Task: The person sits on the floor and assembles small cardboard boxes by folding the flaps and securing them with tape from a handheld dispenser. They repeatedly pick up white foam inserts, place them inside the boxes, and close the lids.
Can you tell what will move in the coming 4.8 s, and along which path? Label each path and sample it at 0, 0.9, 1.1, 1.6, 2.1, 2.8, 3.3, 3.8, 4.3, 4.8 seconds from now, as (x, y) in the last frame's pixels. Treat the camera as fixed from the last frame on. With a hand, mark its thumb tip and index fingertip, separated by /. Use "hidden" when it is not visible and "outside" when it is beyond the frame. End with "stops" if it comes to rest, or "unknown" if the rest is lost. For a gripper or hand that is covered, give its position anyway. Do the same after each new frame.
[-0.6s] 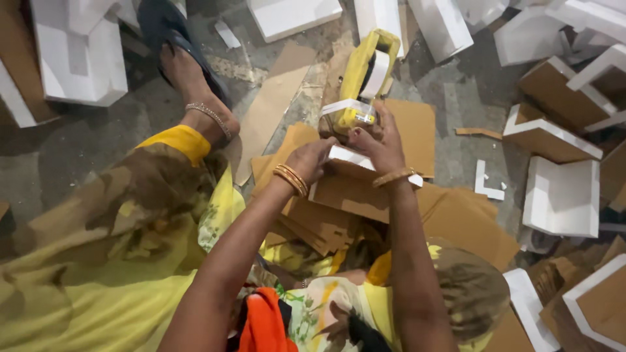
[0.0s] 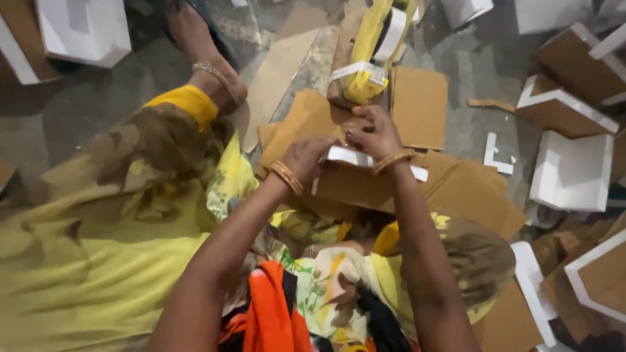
L-shaped white foam and cardboard piece: (364, 177) (363, 182) (364, 184) (389, 146) (324, 153) (317, 151) (315, 149) (315, 149) (319, 154) (327, 145)
left hand: (320, 163)/(335, 144) (340, 171)/(344, 149) (325, 167)/(335, 145) (353, 171)/(344, 125) (320, 144)/(325, 126) (302, 148)/(302, 106) (309, 149)/(268, 116) (309, 142)/(303, 120) (323, 138)/(326, 127) (333, 129)/(334, 122)
right hand: (351, 137)/(357, 114) (347, 137)/(349, 120) (346, 145)/(351, 121) (398, 163)/(407, 149) (373, 170)/(399, 150) (356, 148)/(357, 126) (340, 156)/(357, 123) (357, 152)/(355, 124) (396, 97)/(390, 97) (365, 149)/(363, 146)

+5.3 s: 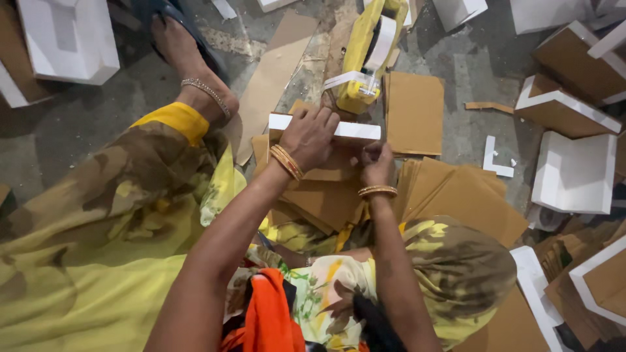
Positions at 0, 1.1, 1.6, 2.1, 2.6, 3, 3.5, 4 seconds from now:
L-shaped white foam and cardboard piece: (325, 146) (329, 158) (331, 159) (339, 152) (334, 153) (356, 158) (371, 157) (374, 154)
left hand: (327, 138)/(331, 124) (333, 148)/(341, 136) (335, 149)/(343, 137) (299, 130)/(308, 113) (293, 141)/(299, 115) (325, 143)/(330, 118) (337, 140)/(344, 121) (335, 141)/(343, 114)
right hand: (361, 153)/(368, 148) (367, 139)/(370, 105) (383, 139)/(385, 125) (373, 160)/(380, 140) (401, 126)/(393, 117) (374, 107)/(373, 106) (342, 153)/(341, 149) (358, 150)/(362, 148)

